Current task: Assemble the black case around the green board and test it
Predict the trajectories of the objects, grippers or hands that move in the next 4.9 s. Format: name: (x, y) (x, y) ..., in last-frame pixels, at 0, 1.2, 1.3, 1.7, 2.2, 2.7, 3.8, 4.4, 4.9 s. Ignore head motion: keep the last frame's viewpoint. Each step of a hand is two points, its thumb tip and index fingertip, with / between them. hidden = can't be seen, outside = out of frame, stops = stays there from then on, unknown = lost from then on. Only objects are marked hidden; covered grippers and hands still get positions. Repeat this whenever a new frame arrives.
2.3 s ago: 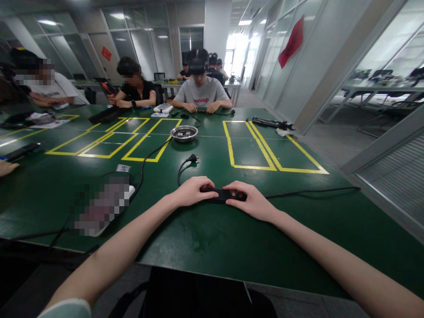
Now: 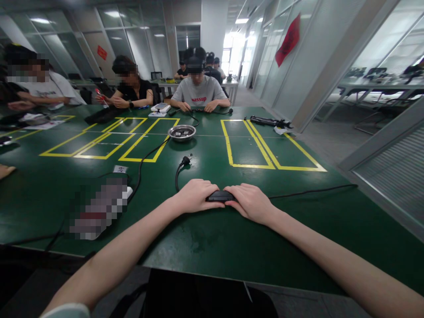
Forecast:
green circuit board with black power cord: (220, 197) (232, 186) (245, 172) (298, 151) (288, 162) (290, 166) (293, 164) (224, 211) (226, 203)
black case top half: (220, 194) (232, 183) (244, 169) (297, 148) (288, 161) (296, 159) hidden hidden (224, 185)
black case bottom half: (220, 200) (231, 189) (244, 175) (296, 154) (286, 165) (289, 168) (281, 166) (224, 226) (224, 226)
left hand: (224, 207)/(215, 197) (220, 197)/(226, 181) (219, 196)/(225, 183) (217, 195)/(219, 192) (217, 196)/(218, 195) (217, 197)/(219, 195) (218, 198)/(219, 197) (225, 223)/(214, 207) (220, 221)/(220, 196)
right hand: (224, 201)/(221, 195) (233, 187)/(237, 187) (245, 171)/(249, 174) (289, 151)/(297, 154) (281, 167)/(288, 162) (300, 161)/(296, 161) (283, 167)/(289, 166) (222, 219)/(215, 210) (225, 210)/(223, 201)

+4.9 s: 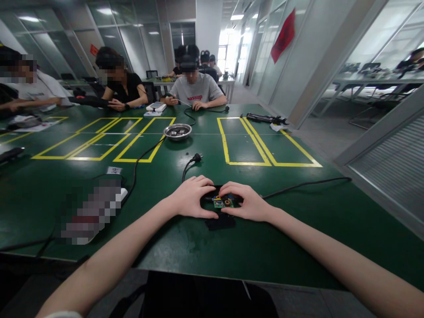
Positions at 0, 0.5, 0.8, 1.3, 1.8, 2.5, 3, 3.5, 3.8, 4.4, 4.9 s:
green circuit board with black power cord: (223, 201) (220, 200) (220, 195) (220, 191) (221, 198) (218, 195) stops
black case bottom half: (221, 223) (220, 216) (221, 209) (220, 205) (221, 205) (218, 199) stops
left hand: (217, 220)/(217, 195) (218, 209)/(215, 189) (210, 195)/(211, 192) (208, 191)/(208, 193) (208, 195)/(207, 198) (206, 194)/(206, 196) (206, 195)/(205, 198) (203, 198)/(206, 197) stops
right hand: (222, 209)/(219, 200) (224, 206)/(216, 195) (227, 200)/(218, 192) (223, 195)/(218, 187) (233, 195)/(234, 198) (230, 195)/(228, 196) (229, 201)/(230, 200) (227, 203)/(230, 198) (226, 204)/(231, 198) (227, 204)/(230, 198) (228, 200)/(228, 195)

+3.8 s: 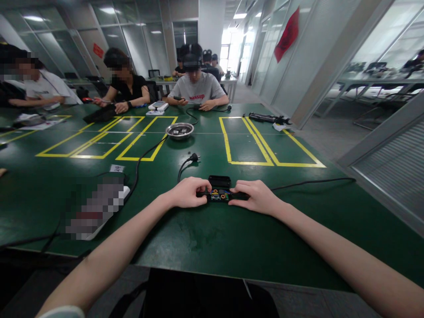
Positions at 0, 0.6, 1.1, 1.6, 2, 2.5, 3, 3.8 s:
left hand: (203, 198)/(208, 196) (203, 198)/(207, 197) (204, 196)/(208, 196) (206, 193)/(206, 195) (206, 185)/(209, 180) (209, 185)/(212, 179) (208, 187)/(211, 184) (219, 198)/(218, 189)
right hand: (228, 203)/(233, 197) (229, 203)/(232, 198) (230, 199)/(229, 194) (229, 200)/(229, 197) (229, 184)/(225, 180) (230, 184)/(225, 178) (231, 184)/(226, 183) (224, 199)/(221, 195)

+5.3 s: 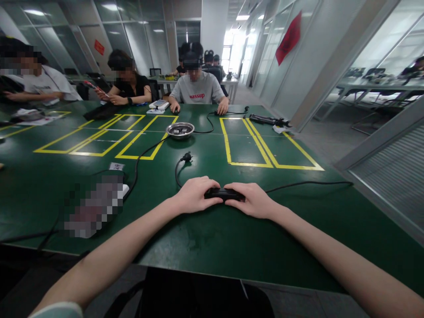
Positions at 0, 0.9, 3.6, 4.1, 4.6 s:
green circuit board with black power cord: (222, 195) (220, 194) (297, 164) (304, 163) (299, 163)
black case top half: (222, 193) (219, 191) (305, 161) hidden hidden
black case bottom half: (222, 199) (222, 199) (296, 168) (297, 165) (292, 165)
right hand: (225, 201)/(221, 192) (227, 201)/(215, 186) (310, 162)/(305, 165) (292, 162)/(300, 163) (288, 164)/(293, 164)

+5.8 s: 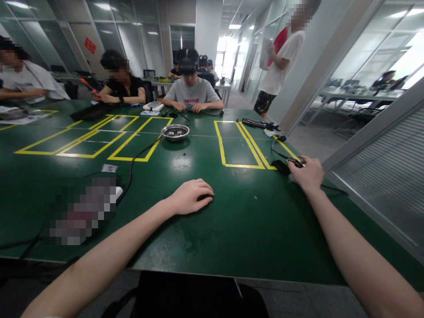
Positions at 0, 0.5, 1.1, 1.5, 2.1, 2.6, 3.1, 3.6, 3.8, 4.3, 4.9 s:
green circuit board with black power cord: (296, 163) (275, 168) (219, 206) (222, 197) (219, 202) (218, 192) (218, 190) (218, 202) (216, 195) (216, 197) (215, 191)
black case bottom half: (282, 168) (264, 171) (219, 224) (219, 224) (218, 221) (220, 205) (220, 205) (219, 207) (216, 199) (216, 201) (215, 195)
left hand: (211, 199)/(213, 199) (211, 199)/(213, 200) (222, 220)/(215, 204) (217, 217)/(219, 193) (218, 213)/(220, 194) (206, 192)/(206, 194) (206, 187)/(205, 189) (206, 201)/(209, 202) (205, 193)/(206, 195) (206, 194)/(205, 198) (203, 190)/(206, 188)
right hand: (288, 163)/(292, 159) (264, 169)/(269, 168) (218, 215)/(213, 208) (220, 204)/(217, 197) (218, 211)/(213, 198) (221, 198)/(216, 189) (233, 188)/(232, 193) (232, 199)/(229, 202) (230, 195)/(226, 196) (227, 203)/(228, 201) (225, 182)/(222, 177)

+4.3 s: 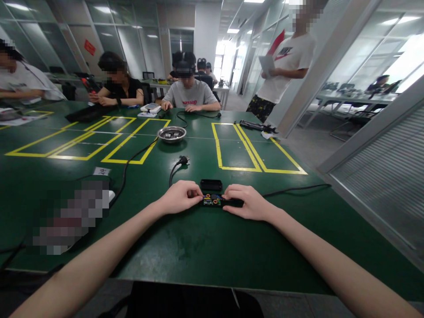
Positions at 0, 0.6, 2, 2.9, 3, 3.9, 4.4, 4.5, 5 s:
black case top half: (211, 185) (211, 185) (211, 189) (211, 195) (211, 196) (211, 199) (210, 199) (211, 200) (208, 198)
left hand: (201, 198)/(200, 202) (198, 194)/(201, 191) (198, 194)/(200, 184) (202, 203)/(202, 194) (203, 204)/(205, 194) (213, 208)/(211, 198) (212, 207)/(213, 197) (211, 210)/(211, 196) (212, 207)/(204, 202)
right hand: (223, 207)/(224, 205) (221, 186)/(219, 180) (220, 188)/(217, 187) (219, 204)/(214, 194) (218, 204)/(213, 195) (215, 207)/(209, 198) (215, 208)/(207, 194) (213, 210)/(209, 195) (214, 203)/(213, 197)

